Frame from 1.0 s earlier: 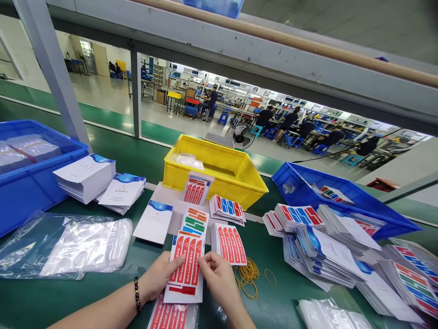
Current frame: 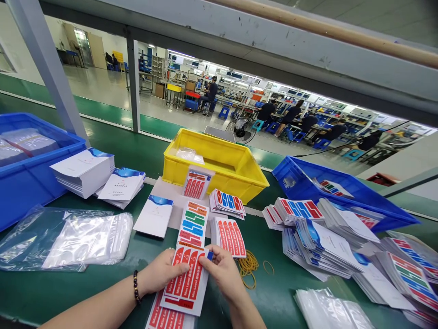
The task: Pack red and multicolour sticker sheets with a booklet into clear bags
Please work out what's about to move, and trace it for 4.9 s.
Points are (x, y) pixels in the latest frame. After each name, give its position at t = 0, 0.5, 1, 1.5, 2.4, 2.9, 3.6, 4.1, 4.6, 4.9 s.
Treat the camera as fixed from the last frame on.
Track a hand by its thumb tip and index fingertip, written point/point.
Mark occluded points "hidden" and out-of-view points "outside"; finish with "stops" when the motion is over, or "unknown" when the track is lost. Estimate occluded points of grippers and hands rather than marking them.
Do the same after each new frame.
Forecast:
red sticker sheet: (186, 273) (205, 247) (205, 250) (174, 297) (173, 299) stops
multicolour sticker sheet with booklet: (186, 280) (205, 250) (204, 256) (174, 300) hidden hidden hidden hidden hidden hidden
clear plastic bag: (172, 315) (176, 304) (174, 307) (175, 290) (174, 293) (176, 293) (176, 293) hidden hidden hidden
clear plastic bag: hidden hidden hidden hidden hidden (102, 239) (142, 289) (174, 290) (173, 285) (169, 284)
left hand: (192, 266)/(197, 269) (188, 271)/(191, 278) (188, 275)/(187, 283) (187, 255)/(186, 260) (182, 264)/(181, 268) (122, 226)/(123, 232) (153, 265)/(151, 273) (191, 250)/(186, 262) (184, 268)/(174, 274) (181, 247)/(171, 258)
right hand: (201, 255)/(202, 252) (222, 238)/(223, 238) (218, 240)/(218, 240) (192, 276)/(189, 274) (189, 261)/(186, 266) outside/(156, 274) (171, 280)/(169, 256) (187, 265)/(182, 249) (198, 255)/(195, 269) (188, 265)/(183, 259)

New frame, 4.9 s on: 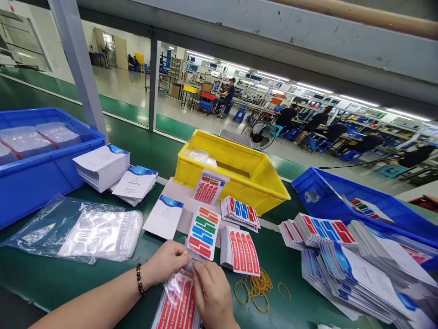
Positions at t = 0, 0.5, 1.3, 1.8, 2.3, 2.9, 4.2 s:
clear plastic bag: (178, 296) (177, 299) (191, 324) stops
white and blue booklet: (164, 217) (164, 217) (186, 240) (191, 271) (190, 280) (188, 280) (191, 270)
multicolour sticker sheet: (204, 232) (204, 232) (204, 232) (205, 223) (205, 224) (189, 275) (191, 266)
red sticker sheet: (244, 252) (244, 252) (244, 252) (244, 252) (244, 252) (242, 246) (218, 245)
left hand: (190, 254)/(178, 265) (184, 278)/(184, 286) (176, 229)/(198, 246) (193, 264)/(201, 262) (193, 270)/(201, 267) (198, 257)/(199, 267) (194, 246)/(198, 258)
right hand: (196, 274)/(191, 266) (203, 267)/(199, 276) (207, 253)/(192, 246) (218, 224)/(218, 219) (222, 218)/(224, 222) (234, 246)/(229, 245) (222, 262)/(213, 251)

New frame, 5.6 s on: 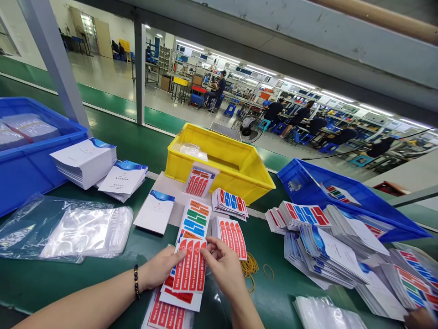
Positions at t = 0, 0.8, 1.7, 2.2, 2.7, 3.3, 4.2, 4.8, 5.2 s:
clear plastic bag: (171, 311) (171, 311) (171, 311) (173, 298) (171, 301) (172, 289) (171, 299) (177, 283) (177, 283)
white and blue booklet: (185, 279) (185, 272) (186, 279) (219, 241) (203, 263) hidden hidden hidden hidden
multicolour sticker sheet: (185, 272) (185, 268) (186, 275) (219, 238) (201, 259) (171, 302) hidden hidden hidden
red sticker sheet: (190, 266) (188, 260) (188, 268) (220, 235) (201, 255) (172, 296) (171, 302) (166, 299) (166, 299)
left hand: (190, 251)/(190, 270) (185, 239)/(196, 256) (189, 248)/(194, 265) (187, 270)/(189, 274) (188, 268)/(188, 276) (188, 256)/(189, 247) (184, 261)/(182, 268) (108, 221)/(102, 232) (105, 234)/(103, 242)
right hand: (202, 247)/(203, 240) (203, 244)/(205, 239) (203, 246)/(203, 244) (237, 234)/(236, 232) (217, 244)/(214, 243) (191, 268)/(184, 268) (186, 259)/(185, 269) (152, 325)/(151, 275) (159, 295)/(158, 268)

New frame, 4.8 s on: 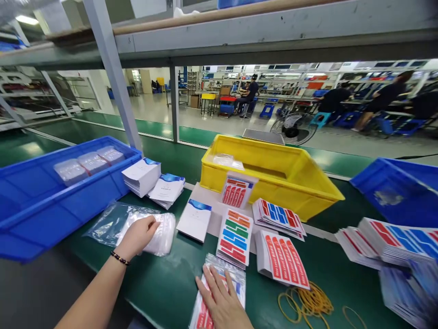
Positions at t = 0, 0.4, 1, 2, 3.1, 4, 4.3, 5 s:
clear plastic bag: (152, 232) (148, 234) (212, 280) (213, 285) (202, 283) (226, 304) stops
white and blue booklet: (194, 219) (194, 219) (194, 219) (194, 219) (197, 222) (223, 281) stops
multicolour sticker sheet: (235, 236) (235, 236) (235, 236) (235, 236) (235, 236) (234, 232) (248, 214) (225, 279)
red sticker sheet: (285, 260) (285, 260) (285, 260) (285, 260) (285, 260) (285, 260) (285, 260) (279, 250)
left hand: (158, 223)/(154, 232) (156, 233)/(155, 240) (234, 259)/(223, 270) (224, 256)/(213, 265) (231, 315)/(236, 301) (226, 281)/(237, 279) (226, 276)/(235, 277) (231, 260)/(237, 271)
right hand: outside/(194, 278) (203, 299)/(200, 272) (234, 277)/(223, 255) (226, 275)/(220, 263) (206, 232)/(200, 231) (245, 227)/(246, 221) (270, 214)/(270, 227) (267, 247)/(267, 257)

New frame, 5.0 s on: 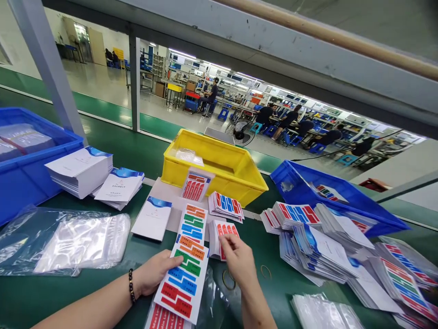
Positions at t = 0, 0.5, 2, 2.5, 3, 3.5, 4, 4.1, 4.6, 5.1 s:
clear plastic bag: (192, 311) (192, 311) (192, 311) (192, 311) (176, 299) (179, 285) (176, 293) (177, 296) (174, 299) (168, 297)
white and blue booklet: (181, 281) (184, 282) (181, 266) (184, 280) (203, 248) (181, 282) hidden hidden hidden hidden
multicolour sticker sheet: (182, 277) (184, 279) (180, 263) (183, 277) (203, 246) (181, 281) hidden hidden hidden hidden
red sticker sheet: (227, 237) (226, 236) (195, 255) (186, 271) (204, 243) (184, 274) (176, 300) (177, 303) (174, 306) (168, 304)
left hand: (188, 258)/(193, 265) (190, 260)/(194, 269) (179, 239)/(188, 252) (189, 265)/(195, 261) (186, 270)/(187, 278) (186, 260)/(182, 265) (184, 256)/(176, 260) (184, 259)/(178, 262) (182, 266)/(180, 272) (169, 237)/(175, 237)
right hand: (219, 237)/(218, 245) (220, 237)/(228, 239) (208, 252)/(210, 261) (205, 253)/(201, 250) (220, 240)/(218, 235) (201, 255)/(197, 249) (192, 267)/(188, 254) (191, 267)/(188, 258) (186, 263)/(186, 272) (172, 295)/(169, 269)

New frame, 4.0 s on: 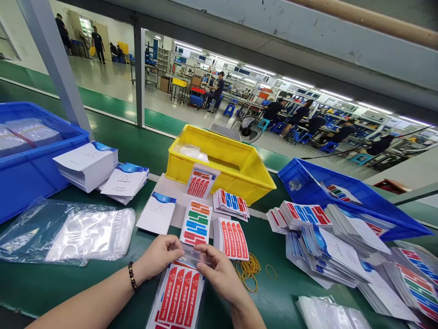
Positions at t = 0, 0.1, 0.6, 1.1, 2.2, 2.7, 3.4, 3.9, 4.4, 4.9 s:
clear plastic bag: hidden hidden hidden hidden (98, 240) (187, 267) (183, 269) (186, 274) (182, 279) (185, 286)
left hand: (188, 252)/(180, 256) (188, 256)/(182, 258) (186, 262)/(183, 267) (173, 233)/(179, 233) (106, 241)/(102, 249) (196, 275)/(193, 276) (195, 256)/(183, 267) (197, 253)/(181, 262) (181, 268)/(179, 277) (182, 298)/(181, 310)
right hand: (196, 263)/(192, 250) (195, 263)/(192, 254) (190, 259)/(190, 268) (175, 289)/(172, 264) (173, 287)/(173, 267) unknown

